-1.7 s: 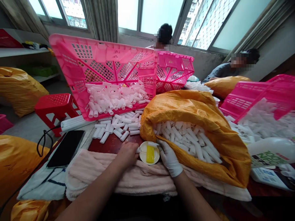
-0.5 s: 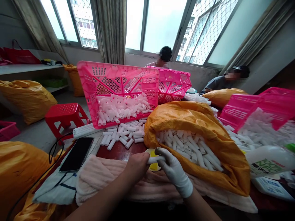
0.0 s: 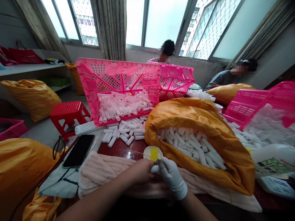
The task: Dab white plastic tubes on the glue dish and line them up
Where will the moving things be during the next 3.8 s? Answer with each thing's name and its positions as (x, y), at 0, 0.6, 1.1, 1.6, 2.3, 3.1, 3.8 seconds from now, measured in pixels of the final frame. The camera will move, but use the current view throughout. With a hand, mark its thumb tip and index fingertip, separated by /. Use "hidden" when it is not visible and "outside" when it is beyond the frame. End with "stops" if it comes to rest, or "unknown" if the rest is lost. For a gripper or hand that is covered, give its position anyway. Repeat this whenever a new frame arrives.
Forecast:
white plastic tube: hidden hidden hidden (158, 147) (157, 149) (157, 150) (155, 153)
left hand: (159, 178)/(157, 174) (132, 141)/(130, 141) (139, 153)/(140, 151) (141, 155)/(140, 156) (141, 154)/(141, 155) (141, 155)/(140, 155) (144, 157)/(144, 155)

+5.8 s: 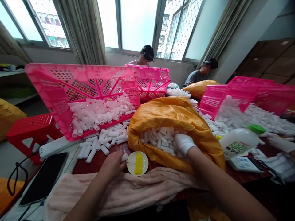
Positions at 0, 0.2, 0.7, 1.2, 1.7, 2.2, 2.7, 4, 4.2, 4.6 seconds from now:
white plastic tube: hidden (162, 150) (140, 154) (140, 156) (141, 160) (140, 165) (141, 168) (145, 175) (147, 177) (165, 178)
left hand: (124, 161)/(123, 161) (126, 163)/(124, 164) (126, 163)/(124, 163) (125, 163)/(124, 163) (126, 163)/(125, 163) (127, 163)/(125, 163) (127, 161)/(125, 161) (148, 180)/(145, 182) (153, 184)/(149, 186) (170, 190)/(167, 197)

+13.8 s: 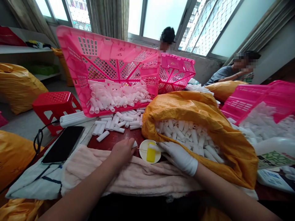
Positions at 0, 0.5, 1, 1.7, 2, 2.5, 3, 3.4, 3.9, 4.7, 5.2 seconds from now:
short white plastic tube: (134, 144) (135, 144) (134, 144) (143, 156) hidden hidden hidden hidden hidden hidden hidden
white plastic tube: (156, 147) (155, 150) (152, 157) (157, 157) (162, 163) (166, 173) (169, 175) (177, 171) hidden hidden hidden
short white plastic tube: hidden hidden hidden hidden hidden hidden hidden hidden hidden (112, 139) (140, 142)
white plastic tube: hidden hidden hidden hidden hidden hidden hidden hidden hidden (188, 171) (154, 140)
left hand: (135, 147)/(133, 145) (135, 146)/(132, 145) (135, 146)/(132, 145) (147, 160)/(146, 156) (150, 162)/(147, 162) (165, 180)/(161, 178) (173, 187)/(170, 180) (166, 168)/(170, 159) (147, 174)/(150, 174) (107, 140)/(113, 137) (139, 146)/(137, 145)
right hand: (162, 146)/(155, 143) (162, 152)/(156, 148) (162, 158)/(154, 155) (165, 159)/(157, 154) (166, 169)/(163, 164) (172, 173)/(175, 171) (176, 171)/(179, 172) (186, 187)/(177, 166) unknown

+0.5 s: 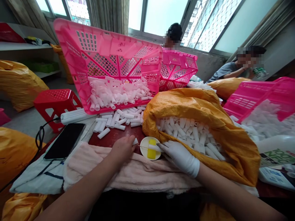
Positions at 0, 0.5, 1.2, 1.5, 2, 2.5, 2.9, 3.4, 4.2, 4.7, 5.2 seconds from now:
short white plastic tube: (135, 142) (135, 142) (144, 154) hidden hidden hidden hidden hidden hidden hidden hidden
white plastic tube: (155, 148) (152, 155) (157, 155) (162, 161) (166, 170) (169, 172) (178, 169) hidden hidden hidden hidden
short white plastic tube: hidden hidden hidden hidden hidden hidden hidden hidden (112, 137) (140, 141) (141, 143)
white plastic tube: hidden hidden hidden hidden hidden hidden hidden hidden (188, 169) (154, 138) (152, 145)
left hand: (135, 144)/(132, 143) (135, 144)/(133, 143) (148, 158)/(146, 154) (150, 160)/(148, 160) (165, 177)/(161, 175) (173, 185)/(170, 177) (167, 165)/(170, 157) (148, 172)/(150, 172) (107, 138)/(113, 135) (139, 144)/(137, 143) (139, 145)/(137, 145)
right hand: (162, 150)/(156, 146) (163, 156)/(154, 153) (165, 157)/(158, 151) (167, 166)/(164, 162) (172, 170)/(175, 169) (176, 168)/(179, 170) (186, 185)/(177, 164) unknown

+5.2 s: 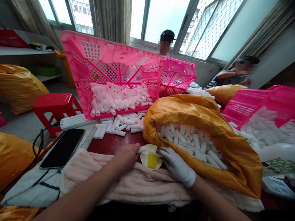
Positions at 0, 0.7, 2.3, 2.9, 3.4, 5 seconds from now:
white plastic tube: (153, 152) (153, 162) hidden hidden hidden hidden
short white plastic tube: hidden hidden (132, 133) (140, 150) (141, 151) (146, 160)
white plastic tube: hidden hidden hidden (168, 142) (156, 148) (152, 159)
left hand: (140, 152)/(138, 152) (140, 152)/(138, 151) (132, 137)/(132, 131) (138, 153)/(139, 153) (138, 152)/(140, 153) (151, 166)/(147, 164)
right hand: (160, 159)/(155, 152) (159, 172)/(151, 173) (203, 170)/(198, 162) (168, 141)/(164, 137) (160, 154)/(154, 146) (153, 150)/(151, 157)

